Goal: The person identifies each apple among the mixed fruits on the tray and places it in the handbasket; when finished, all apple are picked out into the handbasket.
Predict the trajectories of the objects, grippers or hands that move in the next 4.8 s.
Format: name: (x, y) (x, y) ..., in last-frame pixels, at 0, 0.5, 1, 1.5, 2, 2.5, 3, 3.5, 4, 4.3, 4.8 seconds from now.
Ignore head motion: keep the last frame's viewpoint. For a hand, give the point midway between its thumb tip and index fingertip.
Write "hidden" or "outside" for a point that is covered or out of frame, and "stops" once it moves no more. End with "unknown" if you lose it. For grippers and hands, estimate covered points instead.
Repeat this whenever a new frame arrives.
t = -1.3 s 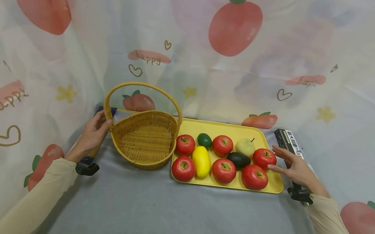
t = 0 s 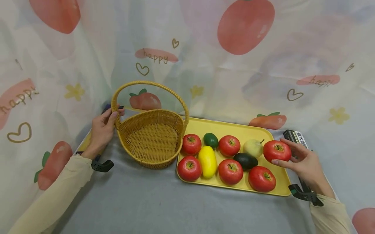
red apple: (277, 151) (260, 145) (225, 142) (190, 143) (160, 138) (149, 130) (149, 122) (147, 126) stops
right hand: (283, 148) (267, 142) (231, 139) (196, 138) (165, 133) (155, 126) (154, 119) (150, 123) stops

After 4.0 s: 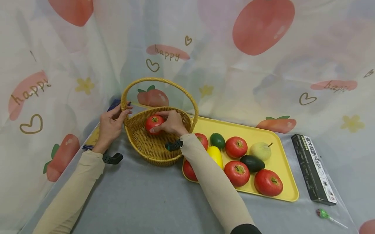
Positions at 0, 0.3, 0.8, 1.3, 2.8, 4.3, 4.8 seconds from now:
red apple: (268, 183) (268, 183) (268, 183) (268, 183) (268, 183) (267, 170) (240, 151)
right hand: (160, 122) (160, 121) (159, 122) (165, 128) (280, 169) (270, 165) (243, 147)

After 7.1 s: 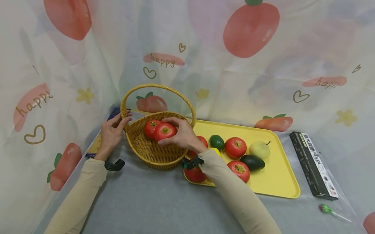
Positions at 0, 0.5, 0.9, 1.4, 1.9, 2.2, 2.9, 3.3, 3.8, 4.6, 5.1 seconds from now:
red apple: (165, 133) (169, 128) (170, 127) (169, 128) (170, 127) (171, 129) (177, 131) stops
right hand: (167, 131) (172, 126) (173, 125) (173, 126) (174, 125) (175, 126) (194, 133) (235, 126) (240, 140) (239, 143) (241, 137)

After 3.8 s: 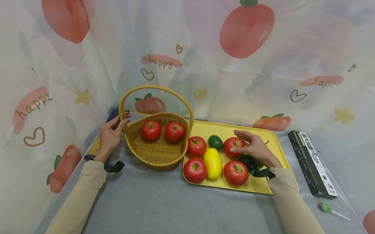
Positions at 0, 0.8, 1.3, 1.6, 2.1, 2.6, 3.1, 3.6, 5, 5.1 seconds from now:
red apple: (234, 148) (234, 148) (234, 141) (231, 138) (218, 136) (196, 139) (165, 146) (153, 144) (148, 151) (148, 151)
right hand: (239, 139) (237, 143) (239, 137) (237, 133) (225, 131) (202, 134) (171, 141) (157, 139) (153, 146) (153, 145)

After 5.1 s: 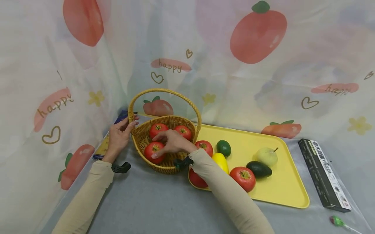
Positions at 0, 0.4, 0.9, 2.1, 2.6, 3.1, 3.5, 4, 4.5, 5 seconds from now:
red apple: (204, 148) (204, 148) (204, 148) (203, 149) (209, 142) (205, 145) (192, 148) (180, 148) (175, 150) (175, 151)
right hand: (160, 148) (176, 144) (210, 134) (207, 146) (214, 139) (211, 141) (197, 143) (186, 143) (180, 145) (180, 146)

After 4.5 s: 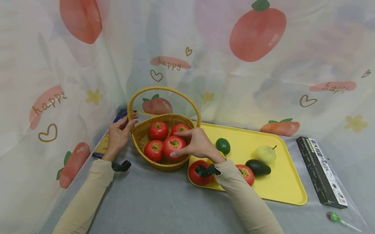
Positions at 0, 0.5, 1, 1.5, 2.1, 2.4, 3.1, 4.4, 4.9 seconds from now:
right hand: (179, 143) (179, 144) (179, 148) (177, 150) (179, 151) (180, 151) (214, 145) (240, 176) (241, 180)

